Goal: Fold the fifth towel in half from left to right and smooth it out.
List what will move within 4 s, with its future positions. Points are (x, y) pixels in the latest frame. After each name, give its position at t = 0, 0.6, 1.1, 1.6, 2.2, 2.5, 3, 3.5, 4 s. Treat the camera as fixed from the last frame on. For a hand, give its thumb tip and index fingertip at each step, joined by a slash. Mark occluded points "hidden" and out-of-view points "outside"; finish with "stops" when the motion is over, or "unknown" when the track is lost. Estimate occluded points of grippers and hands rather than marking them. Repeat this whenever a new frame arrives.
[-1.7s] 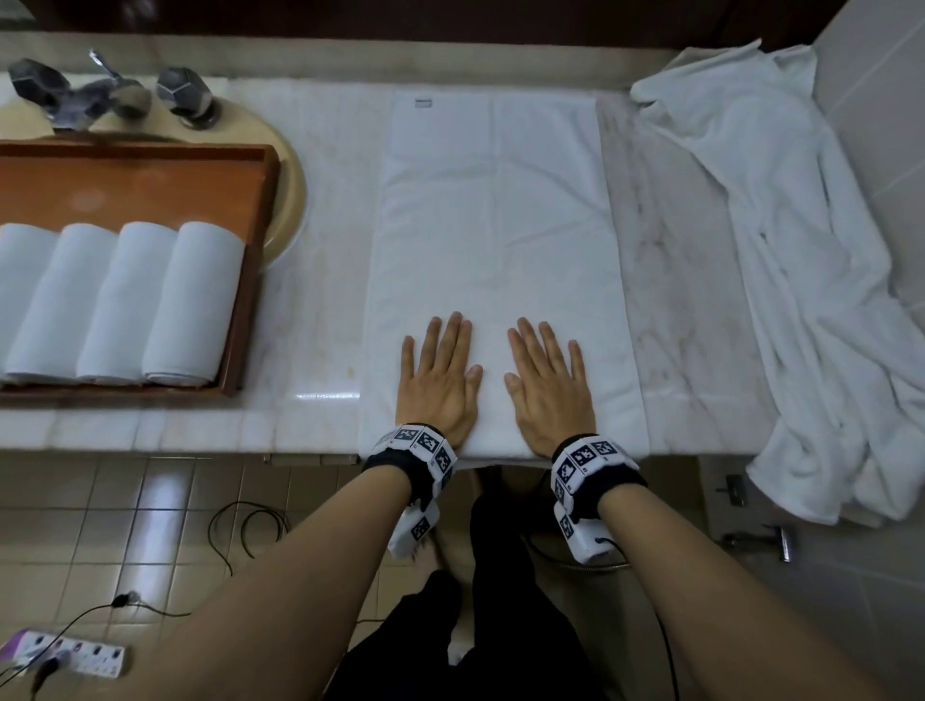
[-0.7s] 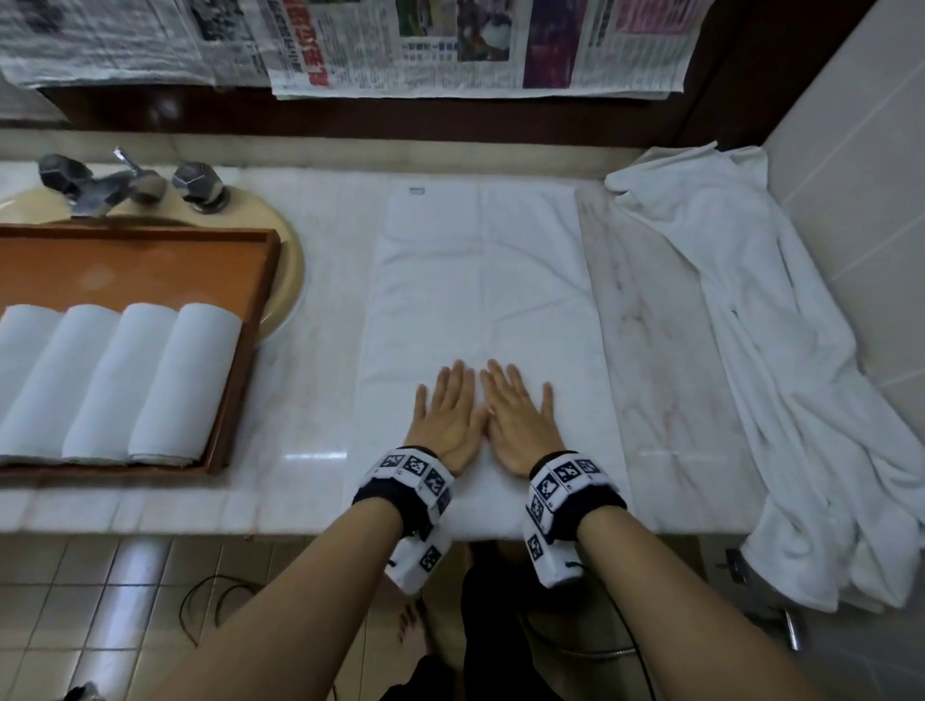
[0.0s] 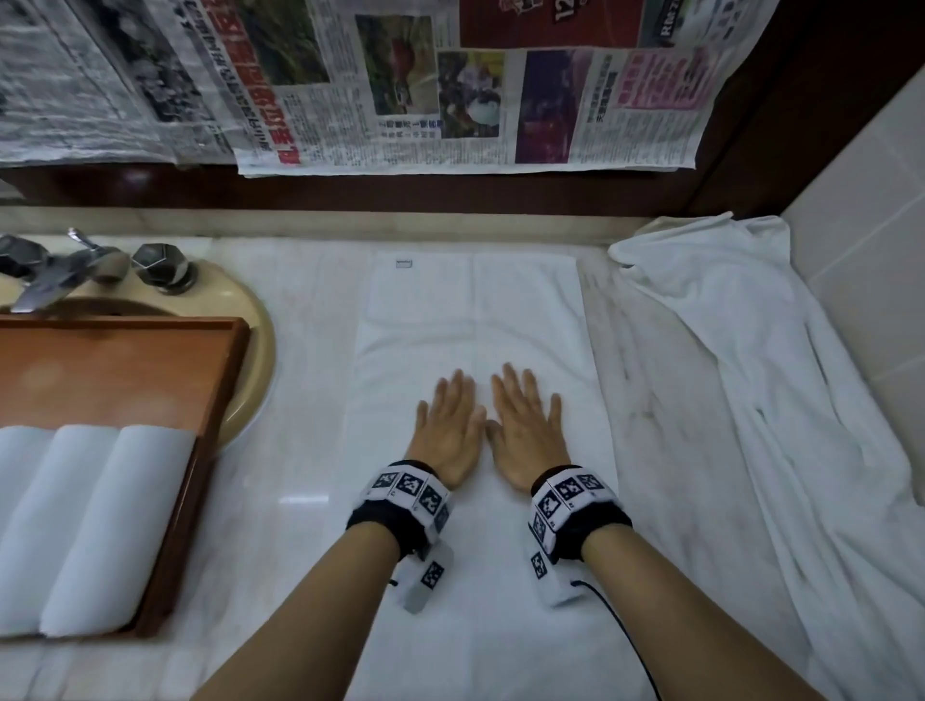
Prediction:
left hand: (472, 404)/(456, 373) (417, 320)/(385, 312) (455, 288)/(437, 271) (474, 284)/(476, 267) (410, 287)/(396, 260) (414, 288)/(394, 260) (430, 381)/(411, 349) (457, 478)/(449, 435) (365, 530)/(340, 489)
right hand: (492, 415)/(510, 370) (529, 339)/(563, 312) (498, 308)/(516, 275) (483, 305)/(491, 267) (523, 300)/(550, 263) (511, 306)/(535, 272) (490, 431)/(503, 380) (487, 493)/(490, 437) (552, 526)/(587, 486)

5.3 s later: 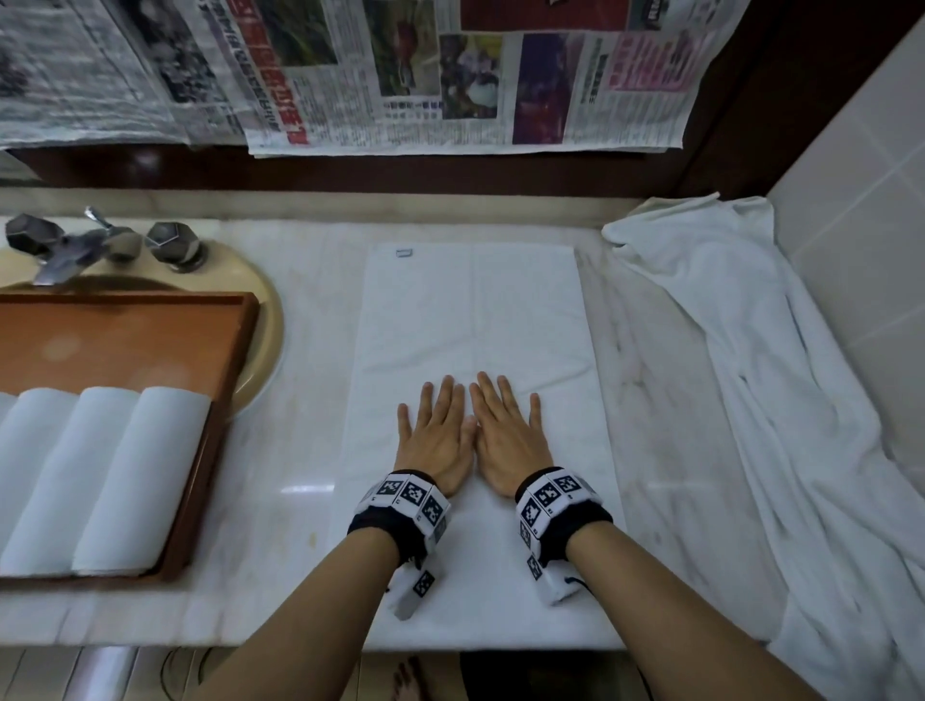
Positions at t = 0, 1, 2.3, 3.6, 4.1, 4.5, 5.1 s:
white hand towel with small label: (476, 426) (476, 426) (484, 425) (445, 420) stops
left hand: (470, 417)/(459, 385) (460, 290)/(442, 274) (404, 303)/(393, 274) (399, 319)/(405, 350) (373, 329)/(373, 349) (361, 329)/(361, 345) (365, 338)/(359, 354)
right hand: (476, 428)/(476, 385) (504, 306)/(514, 273) (559, 246)/(559, 248) (428, 212)/(427, 219) (418, 251)/(401, 246) (409, 240)/(405, 239) (391, 322)/(371, 290)

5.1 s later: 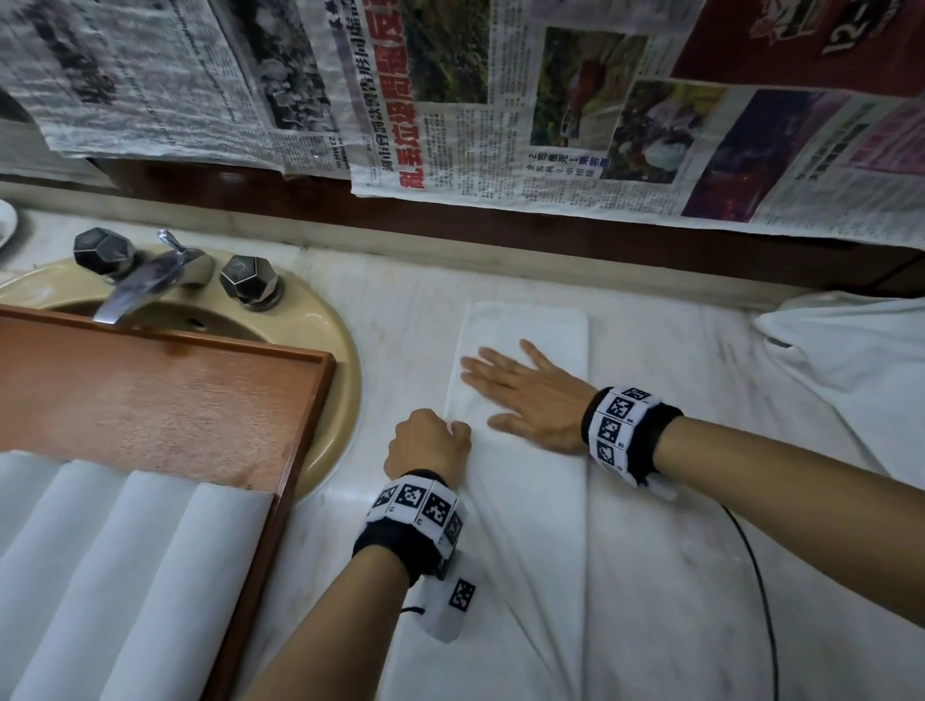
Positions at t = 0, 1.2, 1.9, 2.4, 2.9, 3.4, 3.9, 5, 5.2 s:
white hand towel with small label: (512, 503) (505, 535) (497, 552) (499, 558) (499, 555) (497, 560) (497, 558) (496, 540) (499, 532)
left hand: (453, 424)/(443, 440) (540, 686)/(564, 676) outside outside outside outside outside (415, 639)/(386, 610) (432, 600)/(393, 577)
right hand: (489, 414)/(468, 366) (567, 623)/(562, 547) outside/(568, 594) outside/(569, 615) outside outside outside (566, 659)/(553, 615) (562, 609)/(555, 573)

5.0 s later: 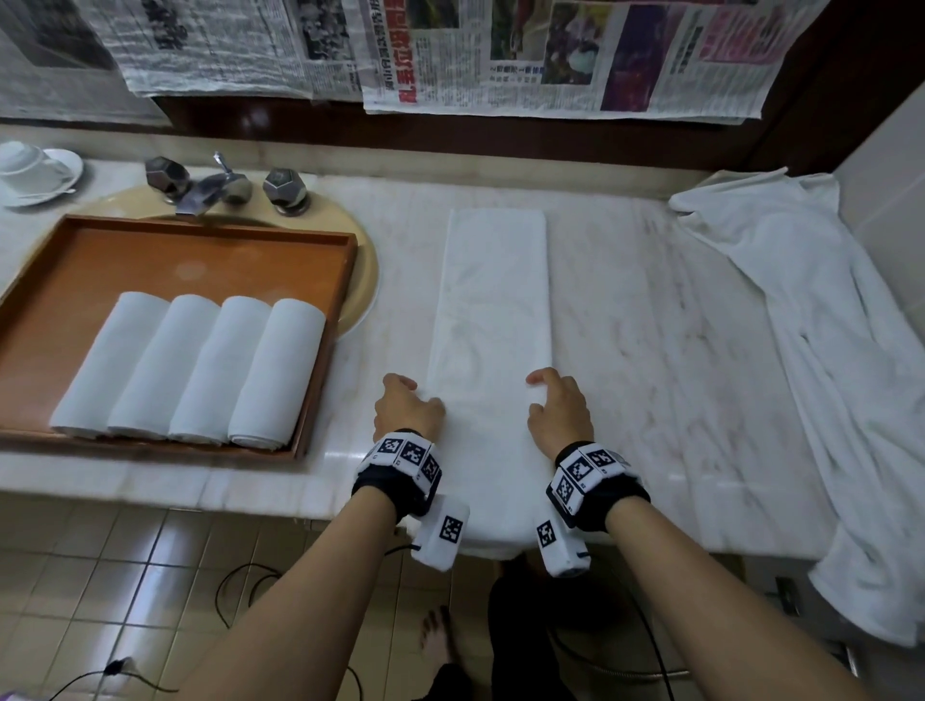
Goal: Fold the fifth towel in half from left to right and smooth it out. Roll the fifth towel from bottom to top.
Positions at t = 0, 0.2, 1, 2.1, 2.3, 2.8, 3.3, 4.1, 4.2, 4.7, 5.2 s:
white hand towel with small label: (488, 380) (490, 377) (492, 372) (492, 372) (492, 361) (491, 328) (494, 333) (490, 360) stops
left hand: (435, 401)/(413, 389) (445, 379)/(416, 371) (499, 327)/(474, 294) (474, 273)/(454, 246) (489, 292)/(481, 259) (489, 246)/(479, 216) (478, 336)/(469, 303) (435, 425)/(419, 400) (436, 425)/(422, 409) (450, 427)/(434, 438) (445, 468)/(432, 492)
right hand: (540, 407)/(530, 385) (536, 381)/(530, 363) (535, 333)/(532, 296) (519, 309)/(534, 282) (520, 305)/(533, 281) (510, 266)/(515, 235) (522, 345)/(536, 312) (446, 390)/(424, 386) (439, 393)/(432, 392) (455, 371)/(432, 377) (442, 381)/(439, 384)

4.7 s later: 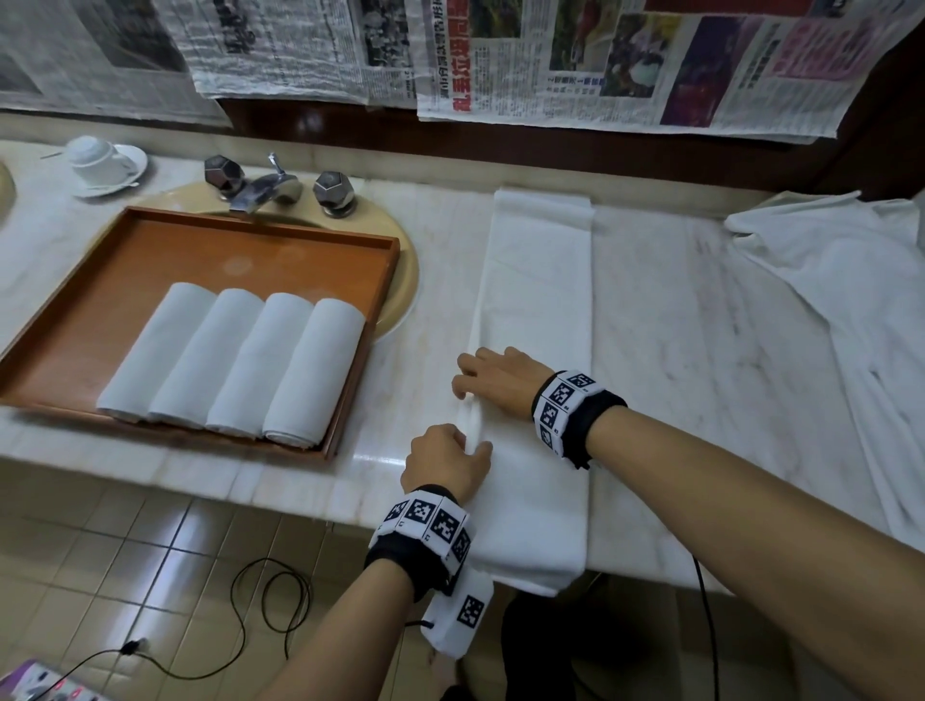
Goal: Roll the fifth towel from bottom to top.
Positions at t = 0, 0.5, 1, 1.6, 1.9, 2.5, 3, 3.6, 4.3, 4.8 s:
white hand towel with small label: (530, 376) (532, 375) (530, 373) (532, 374) (532, 371) (532, 371) (528, 370) (528, 370) (528, 370) (527, 353)
left hand: (484, 441)/(467, 451) (475, 483)/(461, 507) (477, 501)/(457, 515) (473, 510)/(455, 522) (471, 511)/(457, 527) (468, 516)/(449, 528) (504, 458)/(469, 421) (494, 344)/(458, 336) (496, 279)/(463, 267) (523, 293)/(512, 261)
right hand: (493, 383)/(468, 388) (478, 392)/(474, 396) (560, 490)/(588, 509) (592, 492)/(597, 514) (576, 514)/(597, 531) (589, 510)/(603, 530) (548, 482)/(576, 443) (565, 383)/(593, 353) (563, 341)/(577, 298) (560, 318)/(577, 279)

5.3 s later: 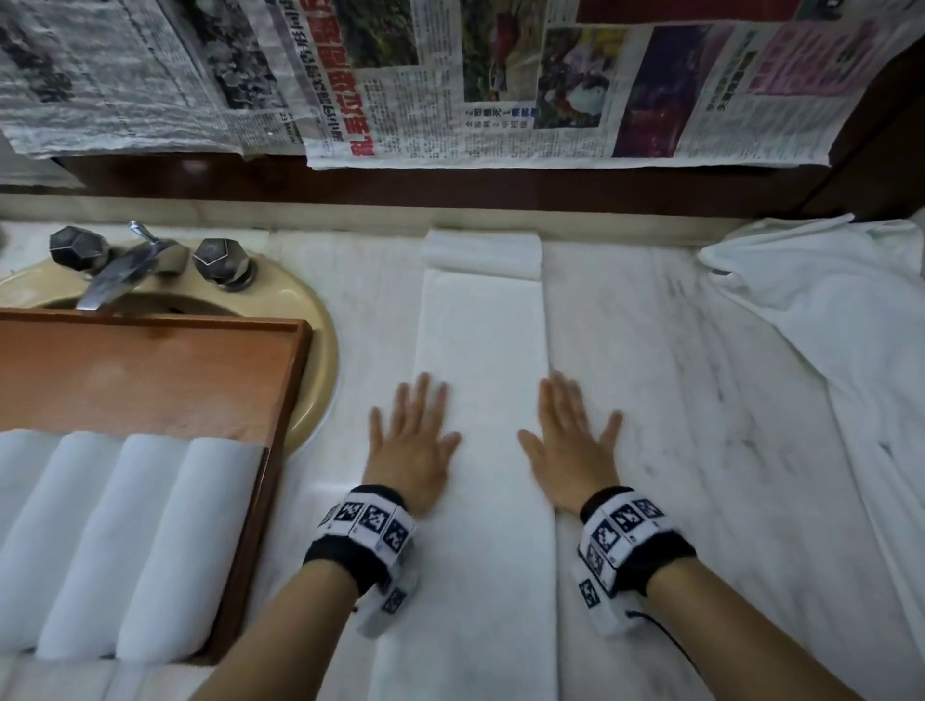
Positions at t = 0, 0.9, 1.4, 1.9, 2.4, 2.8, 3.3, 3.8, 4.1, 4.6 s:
left hand: (444, 433)/(429, 386) (421, 598)/(409, 534) (411, 653)/(405, 584) (454, 633)/(422, 561) (429, 545)/(384, 505) (422, 463)/(379, 443) (488, 417)/(467, 381) (459, 380)/(445, 342) (477, 411)/(469, 370) (407, 559)/(391, 502)
right hand: (528, 433)/(550, 389) (512, 621)/(541, 554) (512, 648)/(535, 578) (503, 648)/(529, 578) (515, 573)/(553, 516) (512, 500)/(539, 444) (508, 471)/(526, 412) (501, 466)/(523, 397) (485, 493)/(505, 422) (533, 591)/(559, 530)

